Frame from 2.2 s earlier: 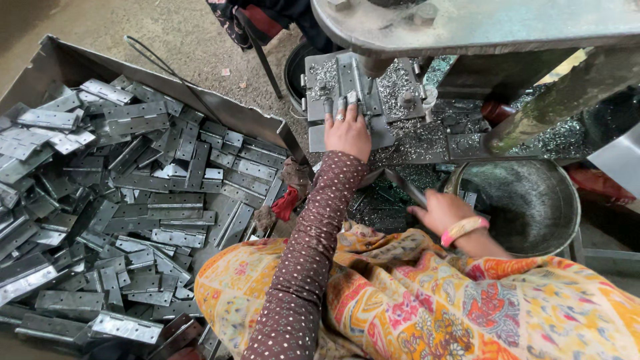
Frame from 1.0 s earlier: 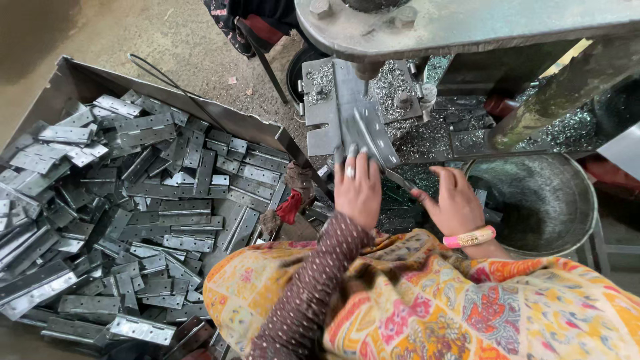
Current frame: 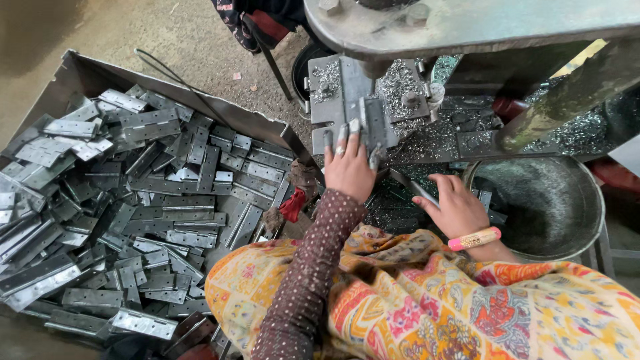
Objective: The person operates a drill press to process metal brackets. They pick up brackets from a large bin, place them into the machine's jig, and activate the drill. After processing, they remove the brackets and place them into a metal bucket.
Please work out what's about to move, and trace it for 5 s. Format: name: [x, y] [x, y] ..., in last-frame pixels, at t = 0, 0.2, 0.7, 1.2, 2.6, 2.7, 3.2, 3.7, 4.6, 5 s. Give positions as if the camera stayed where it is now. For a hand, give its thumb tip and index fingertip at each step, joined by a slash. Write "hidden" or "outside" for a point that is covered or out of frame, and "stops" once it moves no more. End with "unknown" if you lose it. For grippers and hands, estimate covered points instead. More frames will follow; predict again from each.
steel hinge bracket: [365, 122] [367, 114] [360, 105] [359, 93] [350, 80] [334, 78] [363, 76] stops
steel hinge bracket: hidden hidden hidden hidden hidden hidden hidden [229, 166] [238, 142] [346, 128]
bent metal drill press lever: [410, 184] [408, 188] [410, 187] [410, 181] [407, 194] [407, 192] [425, 183] [427, 180] [416, 187] [416, 186]
left hand: [372, 155]/[358, 137] [372, 149]/[361, 131] [367, 134]/[357, 120] [365, 134]/[359, 123] [356, 117]/[356, 112] [352, 127]/[351, 125] [220, 174]/[208, 160] [238, 173]/[230, 166] [242, 169]/[222, 151] [321, 153]/[325, 127]
right hand: [415, 200]/[435, 176] [418, 213]/[435, 198] [422, 215]/[438, 204] [418, 211]/[437, 203] [420, 218]/[437, 210] [420, 218]/[435, 213] [441, 211]/[463, 206] [440, 208]/[462, 205] [429, 212]/[451, 209] [426, 211]/[447, 206]

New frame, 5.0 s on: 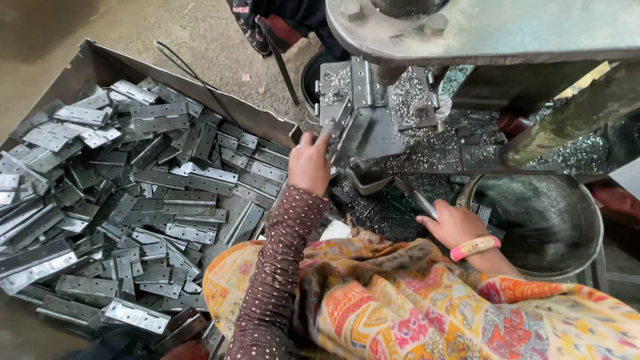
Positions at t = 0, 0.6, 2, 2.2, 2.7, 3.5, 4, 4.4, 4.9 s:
steel hinge bracket: [348, 132] [368, 143] [373, 104] [373, 93] [368, 87] [390, 160] [355, 131] [377, 130] [375, 124]
left hand: [323, 154]/[328, 129] [376, 174]/[362, 158] [376, 141]/[372, 138] [378, 134]/[374, 128] [368, 117]/[366, 118] [388, 176]/[386, 169] [351, 152]/[344, 133] [382, 158]/[370, 139] [377, 150]/[368, 136]
right hand: [419, 218]/[440, 215] [419, 221]/[440, 213] [421, 221]/[440, 216] [419, 226]/[435, 220] [420, 223]/[439, 217] [429, 195]/[454, 173] [423, 200]/[447, 177] [420, 220]/[437, 203] [421, 227]/[436, 216]

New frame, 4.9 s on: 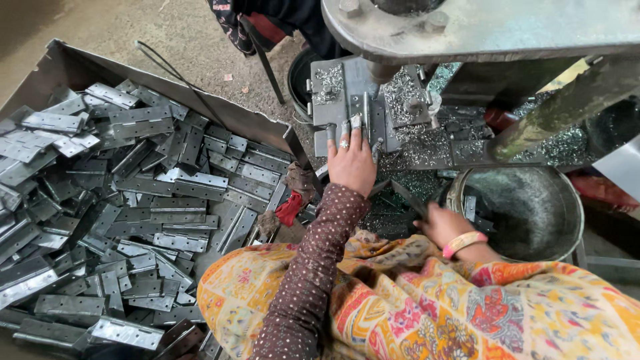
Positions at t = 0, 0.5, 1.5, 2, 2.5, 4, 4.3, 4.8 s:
steel hinge bracket: [367, 119] [363, 106] [358, 83] [364, 78] stops
steel hinge bracket: hidden hidden hidden hidden [202, 151] [358, 151] [375, 138] [371, 118]
left hand: [370, 146]/[361, 132] [367, 146]/[359, 131] [362, 121]/[358, 112] [237, 146]/[232, 133] [215, 166]/[209, 156] [336, 166]/[329, 142] [385, 175]/[366, 152] [376, 160]/[367, 144]
right hand: [417, 220]/[431, 208] [415, 222]/[430, 215] [418, 221]/[432, 211] [436, 214]/[459, 209] [440, 216]/[463, 212] [417, 216]/[440, 210] [417, 218]/[438, 208] [419, 223]/[434, 218]

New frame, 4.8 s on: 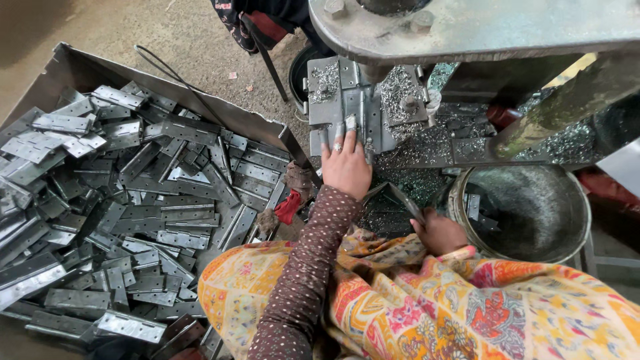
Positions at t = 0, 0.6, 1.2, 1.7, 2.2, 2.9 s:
steel hinge bracket: [362, 118] [361, 112] [359, 92] [354, 82] [363, 120] [348, 126]
left hand: [367, 158]/[359, 143] [364, 141]/[357, 129] [365, 128]/[361, 121] [354, 114]/[353, 108] [371, 162]/[365, 152] [352, 147]/[343, 126]
right hand: [412, 220]/[428, 215] [413, 224]/[430, 217] [414, 224]/[429, 215] [414, 220]/[431, 214] [411, 201]/[432, 181] [416, 198]/[440, 174]

